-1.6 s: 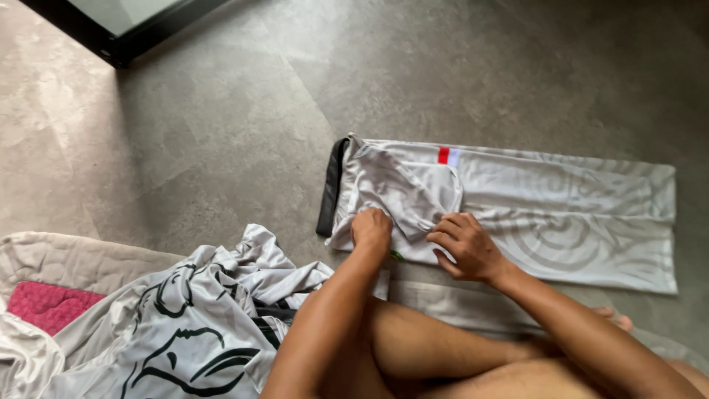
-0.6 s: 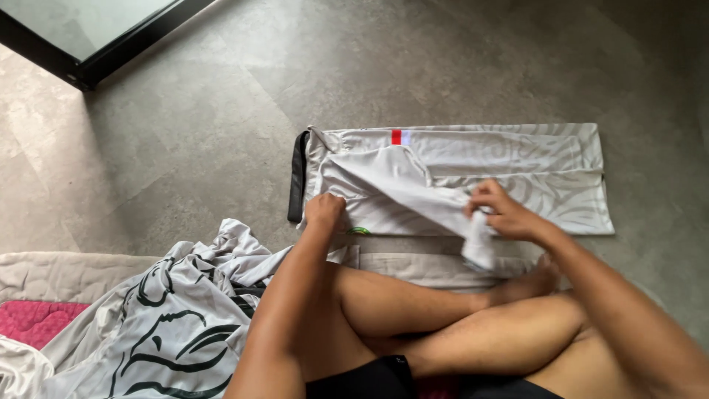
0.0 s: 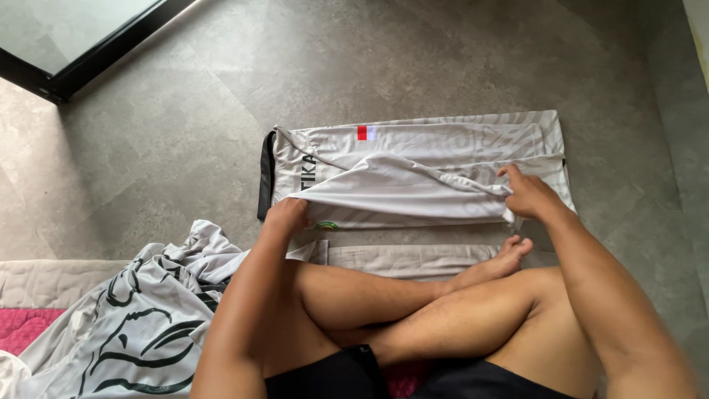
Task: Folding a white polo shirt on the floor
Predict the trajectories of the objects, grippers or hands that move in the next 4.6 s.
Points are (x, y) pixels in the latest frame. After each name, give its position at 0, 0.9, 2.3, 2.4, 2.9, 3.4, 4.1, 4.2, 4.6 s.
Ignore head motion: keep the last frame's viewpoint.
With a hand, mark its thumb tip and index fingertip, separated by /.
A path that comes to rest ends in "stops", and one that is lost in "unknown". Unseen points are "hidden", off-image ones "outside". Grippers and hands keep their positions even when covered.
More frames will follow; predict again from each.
left hand: (308, 221)/(300, 212) (277, 211)/(278, 207) (284, 220)/(284, 226) (283, 219)/(284, 227) (284, 221)/(284, 222) (276, 220)/(279, 216) (289, 218)/(286, 219) (283, 220)/(286, 218) (280, 229)/(273, 211)
right hand: (508, 199)/(501, 176) (535, 183)/(536, 181) (533, 189)/(538, 179) (535, 187)/(540, 171) (543, 192)/(550, 165) (551, 191)/(542, 182) (544, 200)/(537, 189) (542, 202)/(537, 189) (538, 203)/(535, 190)

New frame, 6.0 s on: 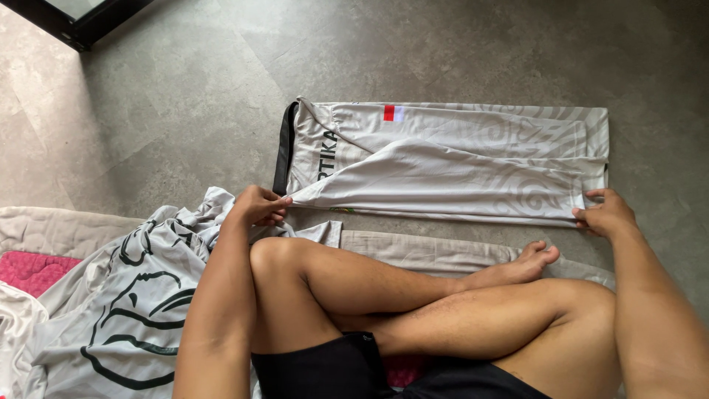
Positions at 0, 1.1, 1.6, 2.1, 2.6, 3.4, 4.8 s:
white polo shirt with black collar: (443, 162) (445, 162) (440, 162) (452, 165) (457, 171) (457, 171) (455, 155)
left hand: (291, 200)/(287, 207) (292, 202)/(286, 205) (284, 206)/(277, 206) (313, 178)/(303, 159) (406, 221)/(417, 196) (511, 220)/(526, 198) (550, 163)/(576, 142)
right hand: (574, 212)/(586, 198) (589, 205)/(641, 203) (589, 215)/(604, 212) (608, 204)/(617, 204) (600, 196)/(602, 196) (637, 202)/(651, 189) (579, 210)/(621, 200)

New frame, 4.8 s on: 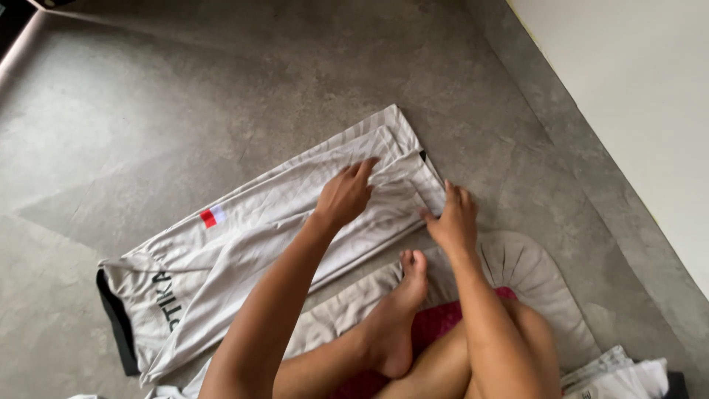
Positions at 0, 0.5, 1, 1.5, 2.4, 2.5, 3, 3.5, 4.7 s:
white polo shirt with black collar: (271, 242) (270, 233) (267, 239) (257, 243) (250, 246) (251, 246) (253, 245) (253, 244) (283, 220)
left hand: (369, 189)/(376, 160) (403, 146)/(417, 134) (386, 136)/(396, 134) (368, 146)/(371, 149) (342, 164)/(351, 160) (347, 164)/(357, 153) (371, 178)/(388, 173) (370, 172)/(379, 171) (362, 142)/(362, 134)
right hand: (421, 212)/(447, 184) (416, 207)/(437, 187) (416, 208)/(427, 188) (405, 226)/(394, 206) (401, 243)/(387, 233) (404, 229)/(388, 221) (398, 214)/(394, 205) (394, 216)/(400, 199) (397, 215)/(383, 199)

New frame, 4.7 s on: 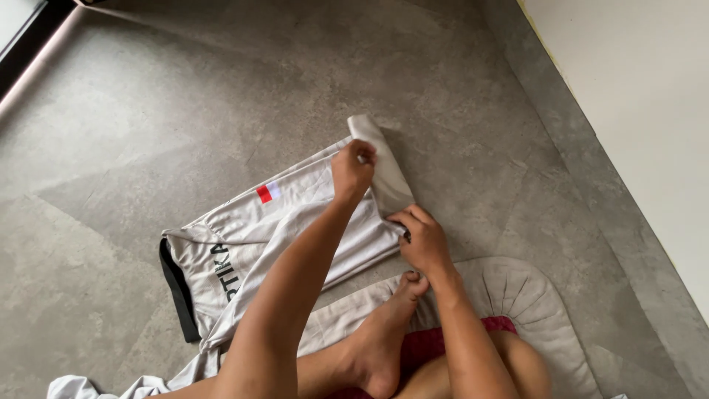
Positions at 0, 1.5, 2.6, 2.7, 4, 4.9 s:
white polo shirt with black collar: (284, 231) (293, 236) (318, 218) (330, 212) (304, 224) (299, 232)
left hand: (372, 158)/(372, 151) (293, 214)/(266, 197) (285, 218)/(263, 205) (297, 214)/(274, 202) (251, 239)/(225, 217) (240, 225)/(234, 218)
right hand: (401, 238)/(387, 219) (328, 283)/(314, 273) (321, 271)/(316, 261) (339, 264)/(332, 254) (272, 303)/(266, 298) (252, 313)/(250, 311)

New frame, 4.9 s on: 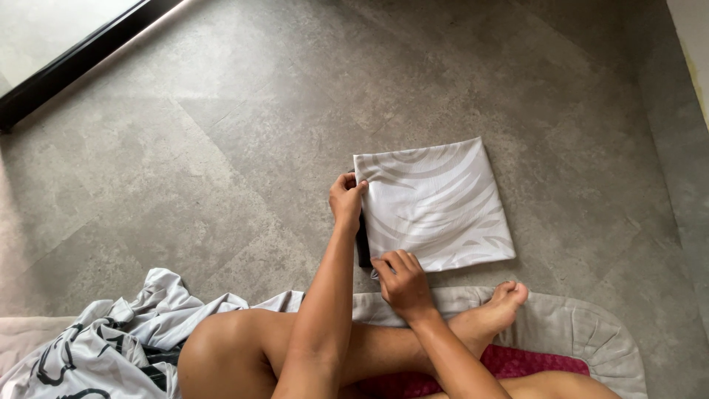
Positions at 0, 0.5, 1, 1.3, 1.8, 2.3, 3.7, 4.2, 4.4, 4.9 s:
white polo shirt with black collar: (432, 207) (431, 199) (428, 199) (427, 201) (427, 200) (426, 204) (426, 195) (387, 206) stops
left hand: (366, 184)/(360, 177) (360, 182)/(353, 176) (355, 179)/(351, 176) (354, 172)/(347, 171) (346, 169)/(343, 169) (394, 196)/(369, 170) (382, 209)/(359, 182) (337, 252)/(319, 234) (338, 250)/(316, 234) (335, 240)/(318, 233)
right hand: (376, 264)/(374, 263) (391, 262)/(387, 259) (380, 264)/(379, 265) (377, 265)/(375, 266) (378, 267)/(377, 267) (380, 284)/(383, 283) (409, 274)/(409, 270) (430, 272)/(430, 251) (425, 278)/(426, 251) (441, 259)/(449, 251)

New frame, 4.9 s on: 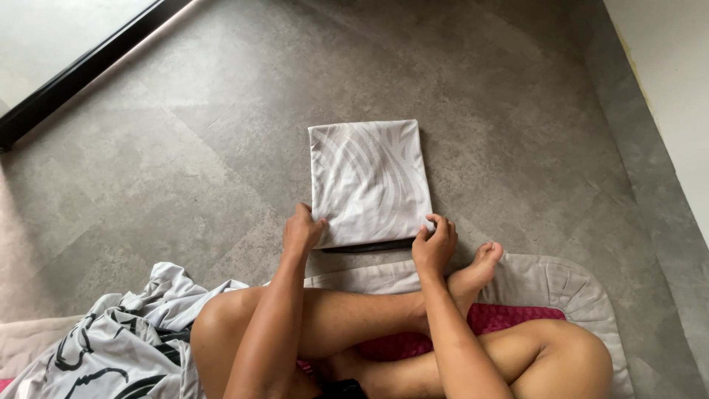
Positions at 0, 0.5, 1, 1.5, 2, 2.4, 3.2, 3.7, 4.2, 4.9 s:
left hand: (325, 219)/(309, 214) (322, 223)/(304, 210) (315, 231)/(318, 228) (317, 245)/(318, 229) (316, 242)/(322, 225) (317, 232)/(321, 225) (315, 234)/(325, 223) (319, 226)/(323, 217) (314, 206)/(314, 211) (319, 199)/(319, 206)
right hand: (423, 228)/(429, 219) (427, 236)/(428, 230) (422, 239)/(415, 230) (429, 241)/(416, 230) (427, 240)/(420, 225) (433, 234)/(424, 223) (440, 231)/(430, 217) (435, 230)/(430, 215) (432, 214)/(434, 211) (446, 208)/(445, 213)

